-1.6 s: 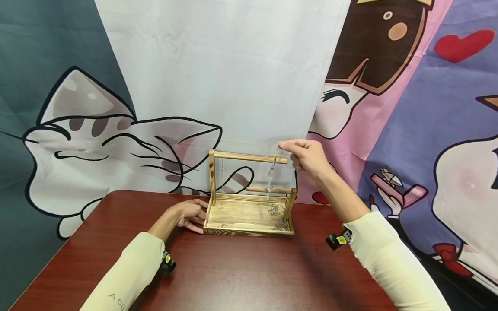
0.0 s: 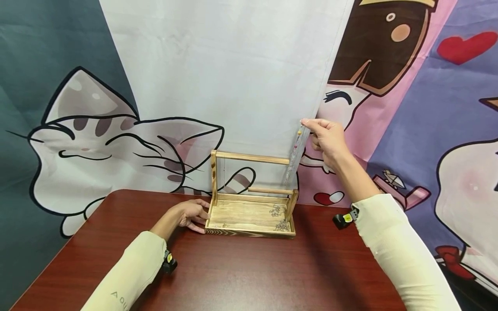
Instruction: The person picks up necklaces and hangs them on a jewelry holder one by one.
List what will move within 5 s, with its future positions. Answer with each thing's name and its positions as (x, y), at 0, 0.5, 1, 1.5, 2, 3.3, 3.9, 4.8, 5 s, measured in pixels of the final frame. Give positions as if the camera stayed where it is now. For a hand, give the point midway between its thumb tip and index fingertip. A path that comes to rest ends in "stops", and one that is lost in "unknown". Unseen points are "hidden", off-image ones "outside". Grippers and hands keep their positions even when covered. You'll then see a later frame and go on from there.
pink beaded necklace: (295, 154) (289, 158) (282, 160) (278, 162) (269, 165) (251, 170) (243, 171) (234, 177) (233, 178)
right hand: (302, 122) (295, 128) (289, 132) (282, 136) (272, 139) (251, 142) (240, 145) (230, 157) (230, 159)

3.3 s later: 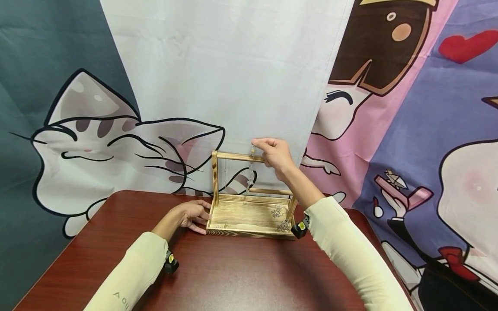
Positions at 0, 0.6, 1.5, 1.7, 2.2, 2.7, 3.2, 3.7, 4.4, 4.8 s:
pink beaded necklace: (252, 170) (244, 172) (235, 178) stops
right hand: (251, 142) (241, 145) (231, 158) (231, 160) (236, 164) (240, 170) (239, 183) (232, 203) (231, 229) (228, 234)

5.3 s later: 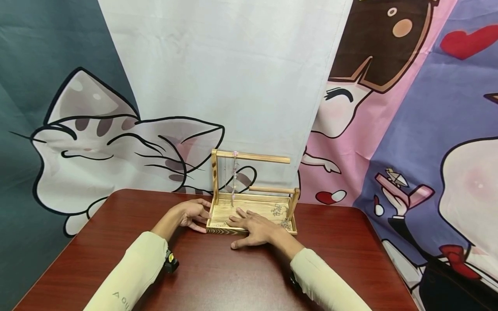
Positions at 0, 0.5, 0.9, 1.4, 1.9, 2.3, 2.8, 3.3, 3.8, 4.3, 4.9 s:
right hand: (227, 235) (236, 228) (247, 222) (250, 218) (252, 215) (248, 217) (247, 217) (246, 217) (247, 215) (251, 217) (251, 214)

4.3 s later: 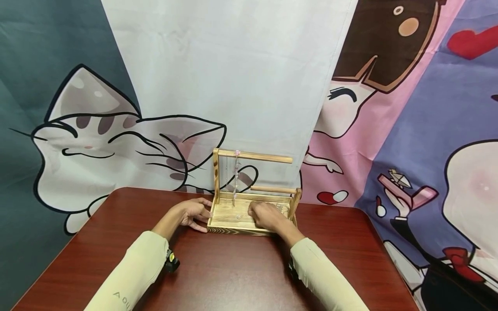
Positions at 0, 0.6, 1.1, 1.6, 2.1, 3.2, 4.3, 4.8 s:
thin chain pendant necklace: (241, 217) (248, 215) (252, 215) (258, 213) (263, 209) (271, 196) (283, 178) (287, 170)
right hand: (253, 216) (252, 214) (255, 212) (260, 209) (266, 200) (276, 179) (289, 159) (294, 148)

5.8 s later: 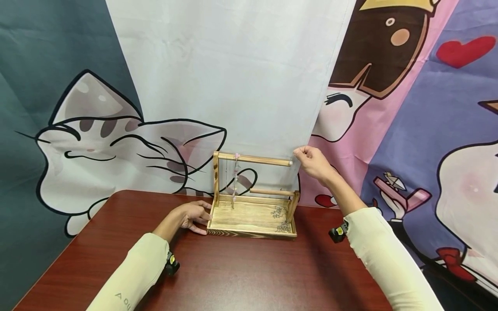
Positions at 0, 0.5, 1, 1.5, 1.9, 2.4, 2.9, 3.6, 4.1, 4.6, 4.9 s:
thin chain pendant necklace: (287, 175) (289, 173) (287, 173) (286, 172) (288, 173) (284, 173) (281, 173) (276, 173) (268, 173) (263, 174) (260, 174)
right hand: (294, 153) (293, 152) (293, 152) (293, 152) (291, 153) (287, 152) (285, 151) (279, 150) (271, 150) (266, 150) (261, 150)

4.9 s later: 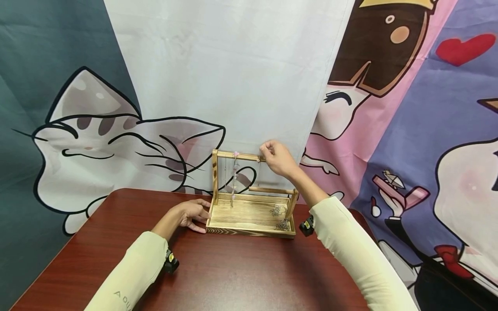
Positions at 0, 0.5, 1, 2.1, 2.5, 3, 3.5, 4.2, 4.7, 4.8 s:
thin chain pendant necklace: (259, 172) (251, 173) (250, 176) (249, 180) stops
right hand: (260, 149) (252, 150) (250, 151) (254, 164) (255, 172) (252, 185) (251, 195) (258, 210) stops

